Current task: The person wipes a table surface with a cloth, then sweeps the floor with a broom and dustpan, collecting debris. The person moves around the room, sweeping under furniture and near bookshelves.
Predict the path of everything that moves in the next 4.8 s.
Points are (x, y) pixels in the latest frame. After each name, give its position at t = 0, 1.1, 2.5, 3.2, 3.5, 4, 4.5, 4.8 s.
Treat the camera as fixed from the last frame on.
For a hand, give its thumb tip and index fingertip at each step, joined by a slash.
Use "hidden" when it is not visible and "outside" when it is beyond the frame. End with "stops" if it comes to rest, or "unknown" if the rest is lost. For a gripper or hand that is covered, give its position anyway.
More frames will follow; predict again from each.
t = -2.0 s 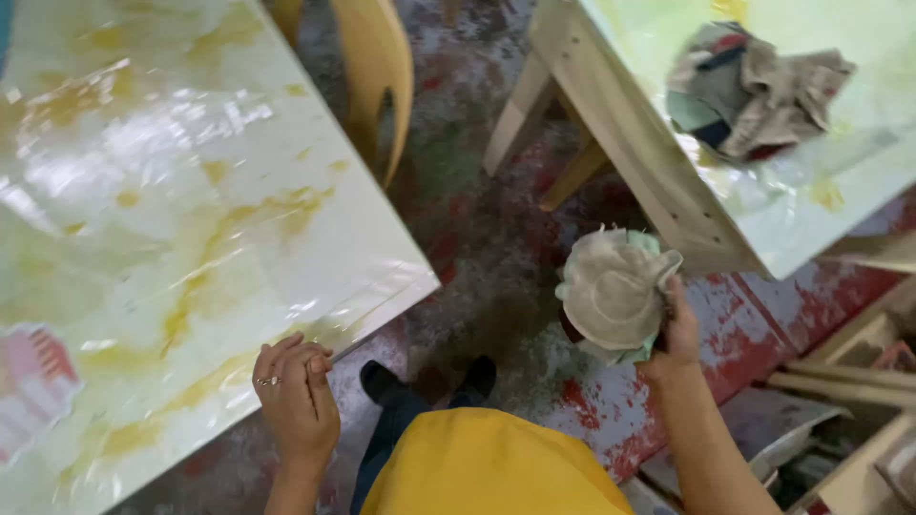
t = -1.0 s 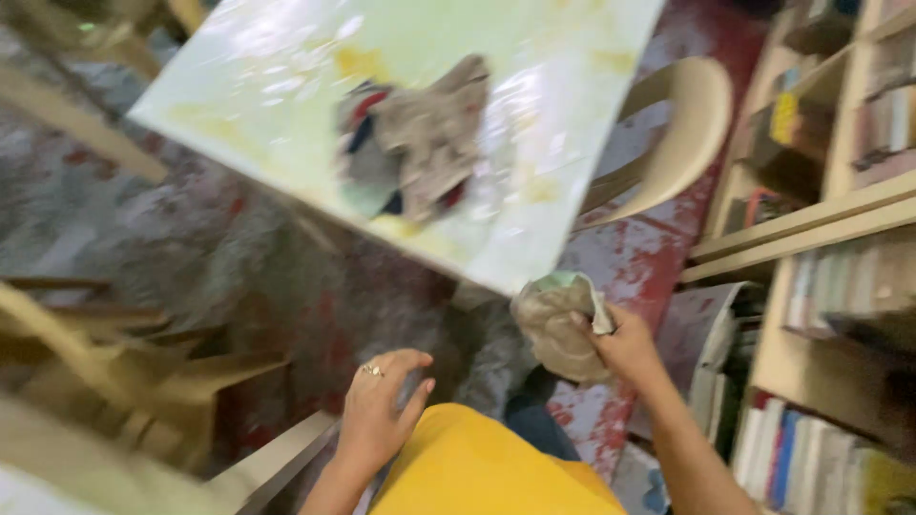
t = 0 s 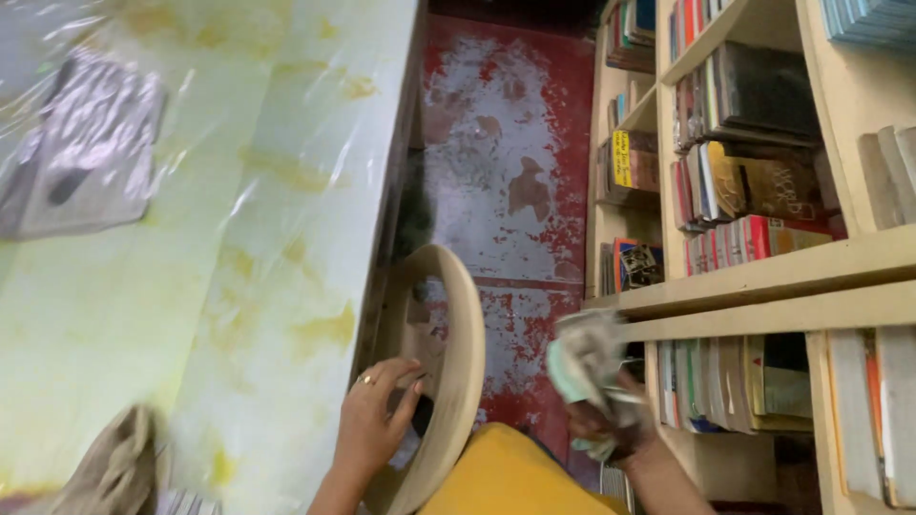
round green and beige cloth: (594, 379) (583, 156) outside outside outside outside outside outside
left hand: (417, 389)/(417, 369) (477, 85)/(473, 81) outside outside outside outside outside outside
right hand: (611, 372)/(581, 373) (587, 139)/(588, 145) outside outside outside outside outside outside

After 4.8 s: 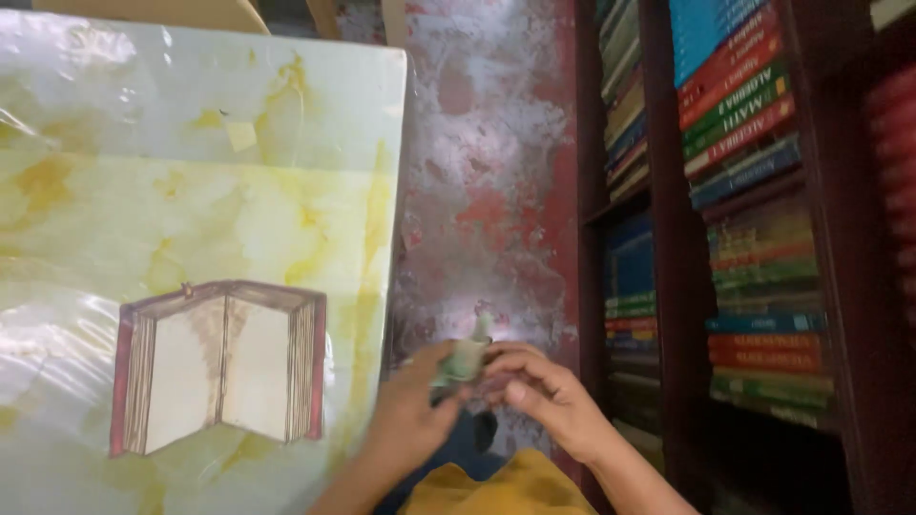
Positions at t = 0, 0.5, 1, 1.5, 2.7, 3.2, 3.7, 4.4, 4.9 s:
round green and beige cloth: (464, 362) (256, 240) hidden hidden hidden hidden hidden hidden hidden
left hand: (464, 396)/(454, 346) (182, 223)/(112, 192) outside outside outside outside outside outside outside
right hand: (511, 386)/(489, 376) (613, 207)/(620, 205) (642, 171)/(642, 178) outside outside outside outside outside outside

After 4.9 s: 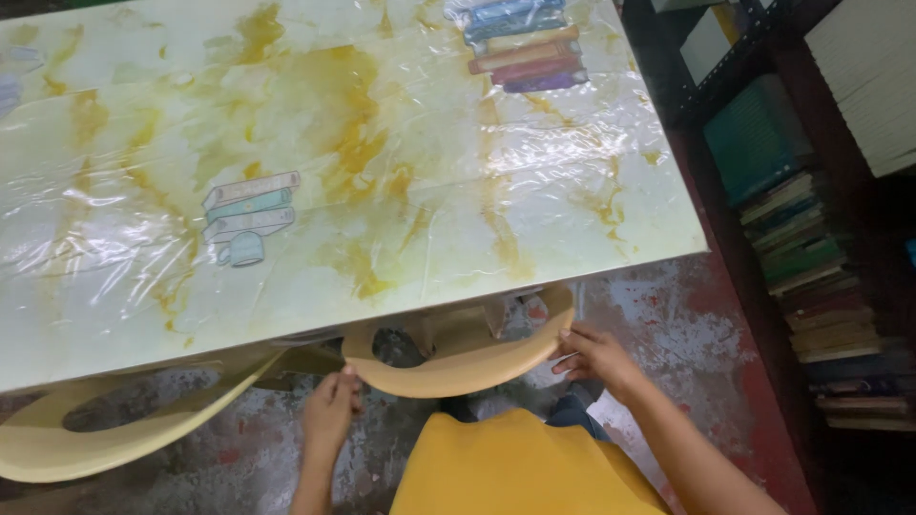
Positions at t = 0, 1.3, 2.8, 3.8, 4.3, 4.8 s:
grass broom with yellow handle: (595, 23) (595, 23) (595, 23) outside outside outside
black long-handled dustpan: (559, 43) (559, 43) (559, 43) (559, 43) (560, 46) (541, 51)
left hand: (347, 371)/(360, 390) (634, 91)/(628, 104) outside outside outside outside
right hand: (566, 335)/(561, 330) (811, 172)/(804, 175) outside outside outside outside

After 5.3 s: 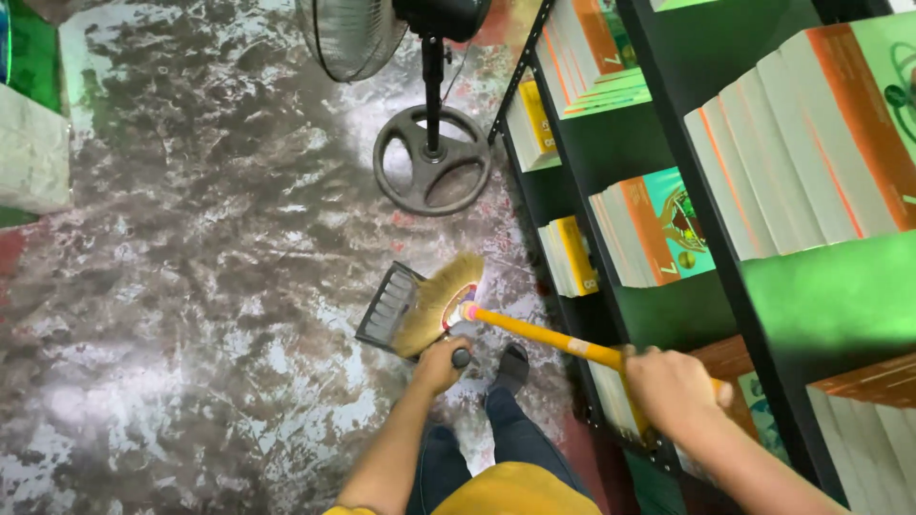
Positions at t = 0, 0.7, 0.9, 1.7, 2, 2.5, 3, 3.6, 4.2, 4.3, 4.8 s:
grass broom with yellow handle: (484, 316) (522, 256) (520, 241) (502, 237) (416, 320) (295, 212) (234, 265) (66, 240) (149, 362) (108, 347) (170, 193)
black long-handled dustpan: (398, 309) (402, 319) (403, 321) (377, 344) (356, 374) (310, 379) (282, 382) (283, 381) (290, 398) (288, 404) (276, 474)
left hand: (461, 365)/(467, 352) (455, 357)/(432, 361) (453, 358)/(431, 355) (349, 466)/(341, 451) (311, 485)/(308, 468) (253, 508)/(238, 490) (205, 489)/(195, 477) (251, 481)/(258, 490) (301, 468)/(321, 475) (305, 480)/(323, 481) outside
right hand: (640, 372)/(645, 362) (680, 355)/(679, 343) (610, 343)/(606, 314) (601, 314)/(610, 292) (505, 366)/(515, 351) (475, 207)/(471, 186) (317, 236)/(328, 224) (168, 133)/(162, 119) (184, 232)/(174, 232) (148, 190)/(134, 184) (250, 166)/(268, 154)

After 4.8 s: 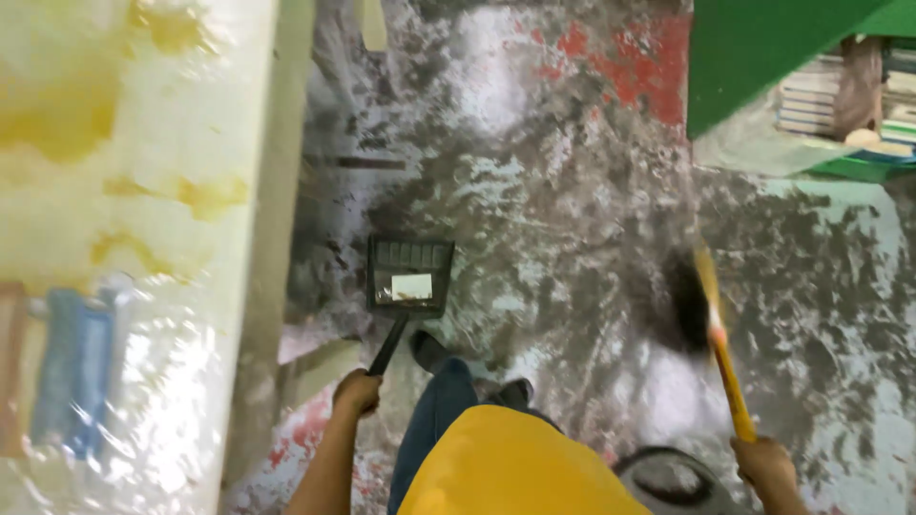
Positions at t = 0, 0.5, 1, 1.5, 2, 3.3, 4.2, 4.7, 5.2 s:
grass broom with yellow handle: (719, 343) (619, 267) (423, 74) (401, 210) (455, 236) (652, 228) (475, 294) (597, 263) (707, 235)
black long-handled dustpan: (409, 278) (378, 258) (374, 246) (395, 287) (406, 333) (420, 355) (419, 356) (431, 331) (426, 239)
left hand: (378, 380)/(377, 390) (362, 352)/(366, 364) (375, 334)/(386, 347) (398, 357)/(406, 364) (418, 397)/(419, 403) (415, 421)/(409, 413) (428, 406)/(426, 416) (435, 410)/(434, 416) (431, 359)/(429, 368)
right hand: (737, 442)/(745, 460) (628, 303)/(641, 316) (496, 114)/(498, 111) (501, 222)/(490, 216) (633, 203)/(621, 188) (719, 277)/(733, 273) (668, 297)/(656, 277) unknown

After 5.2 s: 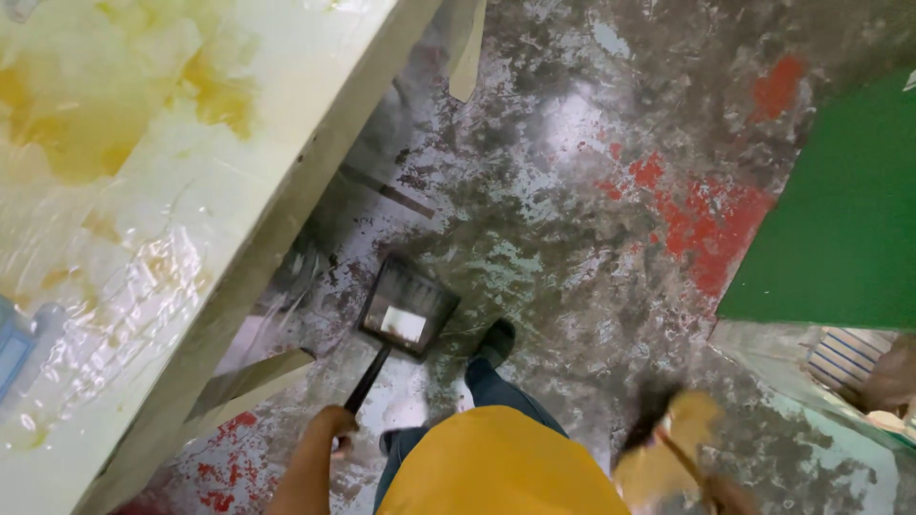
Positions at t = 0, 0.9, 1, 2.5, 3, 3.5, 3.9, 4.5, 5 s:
grass broom with yellow handle: (670, 446) (488, 265) (493, 264) hidden hidden (714, 110) outside outside outside
black long-handled dustpan: (408, 308) (423, 277) (424, 276) (491, 199) (534, 48) outside outside outside outside
left hand: (354, 430)/(348, 436) (384, 355)/(391, 362) (389, 358)/(390, 366) (431, 280)/(423, 283) (469, 137)/(464, 138) (510, 30)/(505, 37) outside outside outside
right hand: (705, 462)/(705, 479) (618, 347)/(612, 328) (648, 347)/(638, 322) unknown

